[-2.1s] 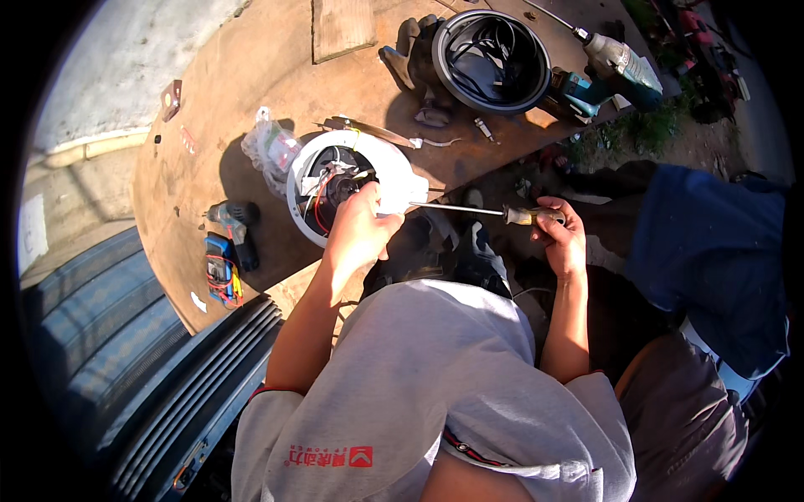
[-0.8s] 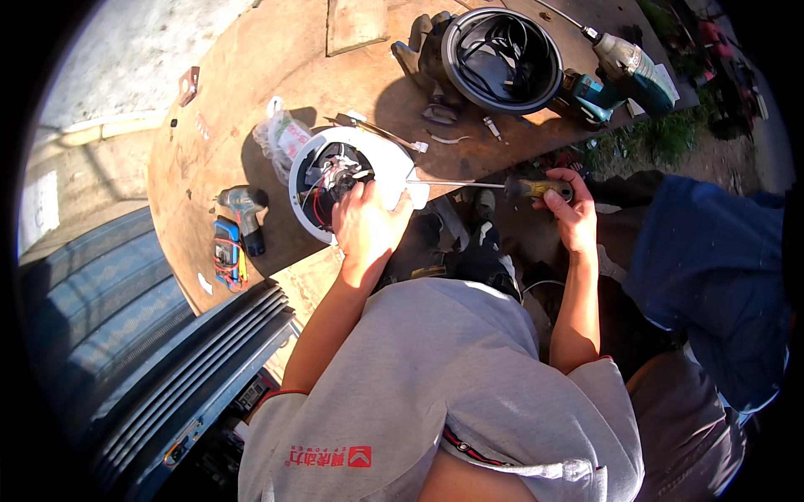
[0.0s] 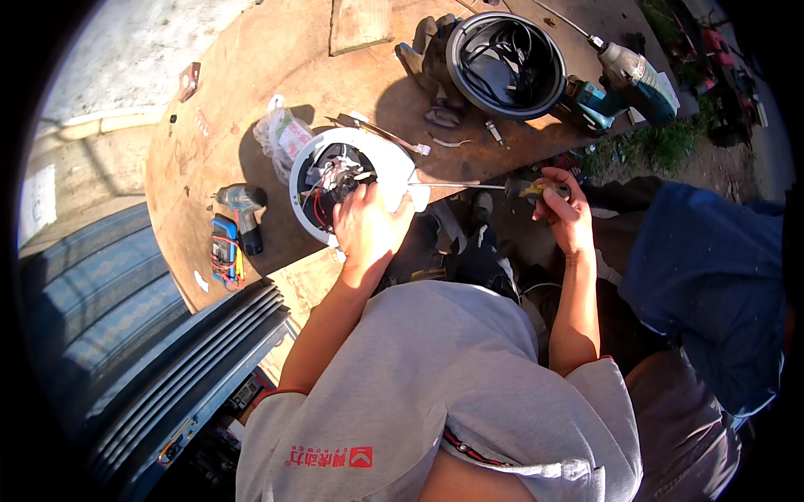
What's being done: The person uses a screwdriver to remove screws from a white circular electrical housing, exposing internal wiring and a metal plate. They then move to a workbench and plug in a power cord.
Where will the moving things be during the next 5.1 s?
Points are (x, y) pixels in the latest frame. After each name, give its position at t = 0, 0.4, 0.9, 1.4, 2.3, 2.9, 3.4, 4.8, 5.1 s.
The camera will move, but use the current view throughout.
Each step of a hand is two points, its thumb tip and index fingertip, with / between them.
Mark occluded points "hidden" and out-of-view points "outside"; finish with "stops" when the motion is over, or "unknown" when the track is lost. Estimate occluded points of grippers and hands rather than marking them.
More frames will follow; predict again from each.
yellow and black handled screwdriver: (515, 188) (567, 178) (461, 163) (468, 171) (433, 244) (410, 231) (419, 220) (398, 226) (398, 225)
round metal cover plate: (382, 133) (382, 133) (383, 132) (382, 122) (367, 179) (340, 189) (326, 194) (327, 186) (328, 184)
left hand: (407, 197)/(380, 197) (413, 194)/(387, 194) (335, 129)/(323, 127) (349, 99)/(358, 89) (378, 117)/(380, 101) (367, 237)/(362, 224) (316, 228)/(317, 217) (310, 204)/(307, 187) (311, 203)/(308, 183)
right hand: (545, 185)/(542, 174) (602, 163)/(595, 149) (431, 129)/(431, 146) (448, 134)/(454, 118) (412, 207)/(419, 205) (381, 222)/(390, 222) (387, 221)/(415, 195) (378, 230)/(398, 204) (377, 231)/(398, 203)

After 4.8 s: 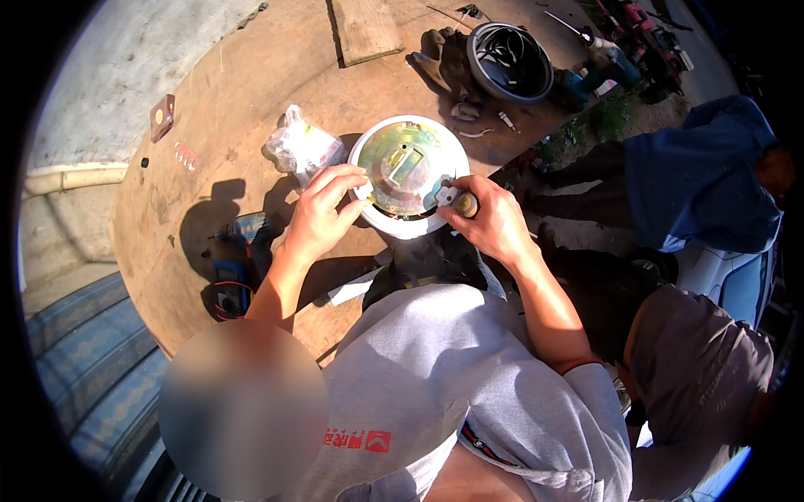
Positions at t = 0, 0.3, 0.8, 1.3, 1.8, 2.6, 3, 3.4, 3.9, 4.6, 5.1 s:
yellow and black handled screwdriver: (466, 205) (466, 204) (465, 205) (477, 207) (474, 210) (468, 219) (488, 175) (499, 146) (504, 135) stops
round metal cover plate: (406, 167) (406, 167) (405, 166) (406, 169) (410, 170) (407, 172) (410, 164) (425, 175) (443, 167) (436, 147) (414, 127)
left hand: (364, 203)/(363, 183) (363, 204)/(363, 179) (362, 205)/(351, 173) (360, 203)/(355, 171) (365, 201)/(356, 168) (370, 205)/(359, 171) (395, 217)/(369, 190) (413, 235)/(394, 216) (374, 221)/(369, 207) (387, 168)/(398, 166) (363, 127)/(374, 137)
right hand: (448, 213)/(459, 186) (446, 214)/(459, 185) (451, 212)/(455, 181) (458, 216)/(457, 193) (449, 217)/(456, 193) (450, 224)/(458, 193) (462, 182)/(470, 157) (466, 154)/(467, 138) (476, 138)/(471, 121) (477, 114)/(476, 117) (471, 110)/(472, 122)

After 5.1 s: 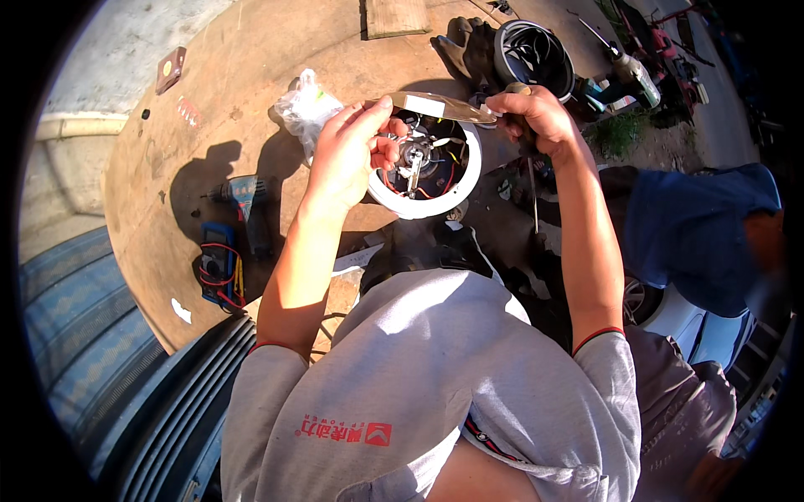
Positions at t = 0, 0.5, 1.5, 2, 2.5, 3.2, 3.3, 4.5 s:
yellow and black handled screwdriver: (524, 128) (495, 169) (504, 156) (472, 193) (467, 196) (472, 214) (471, 214) (500, 207)
round metal cover plate: (433, 108) (411, 149) (428, 158) (417, 149) (415, 149) (416, 151) (416, 152) (424, 156)
left hand: (383, 99)/(391, 111) (375, 152)/(382, 149) (405, 194)/(401, 189) (383, 178)/(364, 151) (376, 180)/(362, 147) (370, 180)/(362, 147) (370, 181)/(362, 147) (393, 175)/(380, 143)
right hand: (493, 100)/(491, 113) (459, 176)/(479, 168) (479, 167)/(491, 144) (445, 194)/(473, 180) (440, 202)/(469, 177) (448, 212)/(464, 184) (448, 212)/(464, 184) (471, 204)/(489, 185)

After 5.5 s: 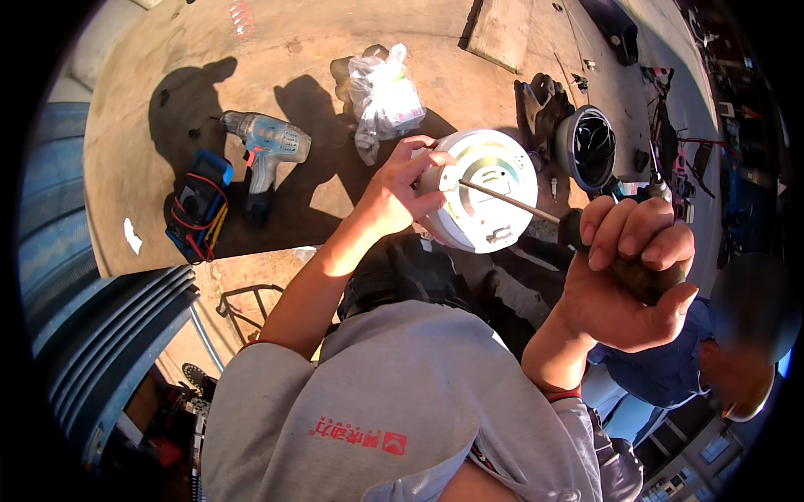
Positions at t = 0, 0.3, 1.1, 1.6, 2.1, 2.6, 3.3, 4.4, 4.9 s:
yellow and black handled screwdriver: (580, 232) (548, 210) (549, 188) (556, 182) (646, 294) (602, 297) (589, 280) (603, 276) (592, 279)
left hand: (438, 197)/(450, 162) (441, 198)/(451, 164) (446, 197)/(449, 161) (441, 197)/(445, 163) (468, 235)/(482, 205) (492, 246)/(494, 235) (503, 247)/(504, 235) (214, 204)/(184, 154) (337, 169)/(331, 144)
right hand: (694, 321)/(653, 265) (667, 271)/(616, 223) (540, 210)/(613, 121) (544, 186)/(605, 113) (656, 303)/(724, 277) (591, 307)/(641, 291) (606, 300)/(666, 264) (617, 281)/(672, 261) (602, 292)/(669, 272)

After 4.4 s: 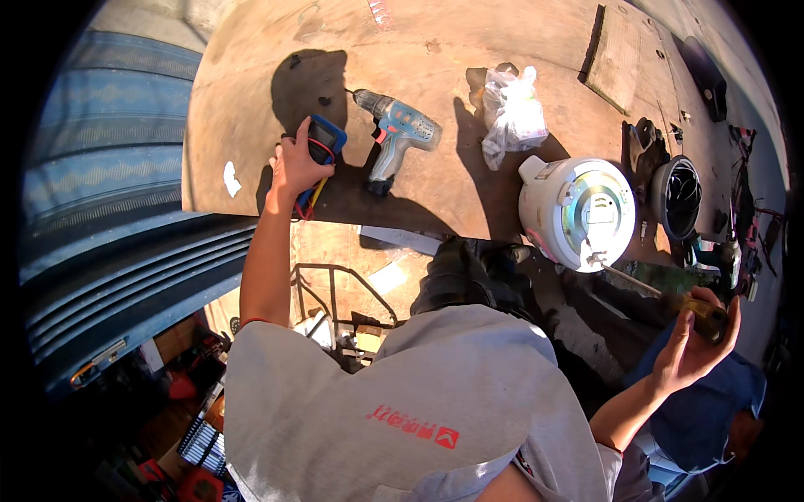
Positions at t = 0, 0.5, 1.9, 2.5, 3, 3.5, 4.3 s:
yellow and black handled screwdriver: (678, 305) (671, 303) (676, 304) (691, 315) (690, 282) (642, 220) (643, 204)
small white plastic foot: hidden hidden (494, 173) (591, 170) (620, 178) (625, 192) (619, 185)
left hand: (329, 171)/(308, 117) (458, 167)/(456, 143) (496, 180)/(497, 163) (588, 187)/(598, 157) (616, 168)/(621, 170) (615, 201)/(622, 184) (600, 185)/(609, 172)
right hand: (690, 311)/(734, 299) (677, 317)/(731, 307) (658, 311)/(717, 300) (671, 314)/(727, 306) (679, 282)/(696, 260) (630, 209)/(627, 207) (625, 196)/(626, 191)

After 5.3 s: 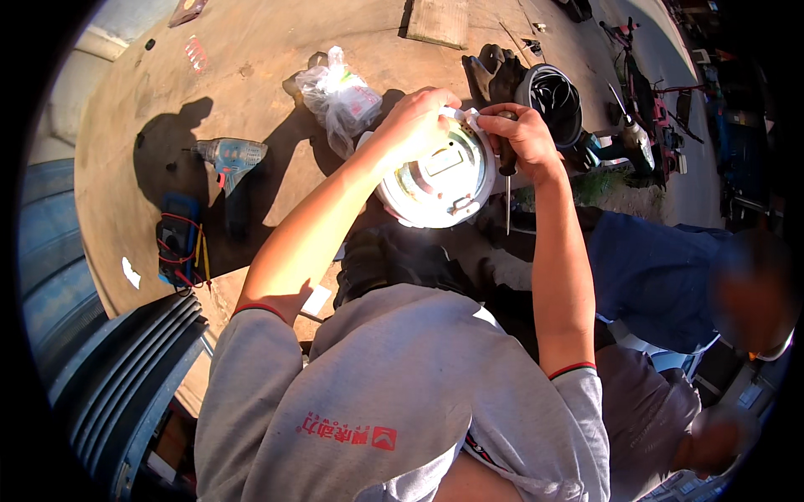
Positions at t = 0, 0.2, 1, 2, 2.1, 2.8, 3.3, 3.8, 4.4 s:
yellow and black handled screwdriver: (507, 161) (509, 159) (539, 133) (562, 77) (568, 79) (568, 83) (574, 84) (569, 83) (553, 75)
small white plastic foot: (469, 118) (470, 117) (455, 119) (459, 122) (460, 121) (456, 121) stops
left hand: (439, 117)/(452, 104) (443, 117)/(455, 104) (461, 122)/(469, 112) (453, 125)/(459, 120) stops
right hand: (481, 120)/(481, 117) (481, 118)/(482, 116) (514, 102)/(520, 104) (548, 82)/(571, 18) (551, 78)/(580, 20) (544, 89)/(583, 26) (542, 82)/(581, 26) (550, 83)/(576, 29) (533, 80)/(560, 24)

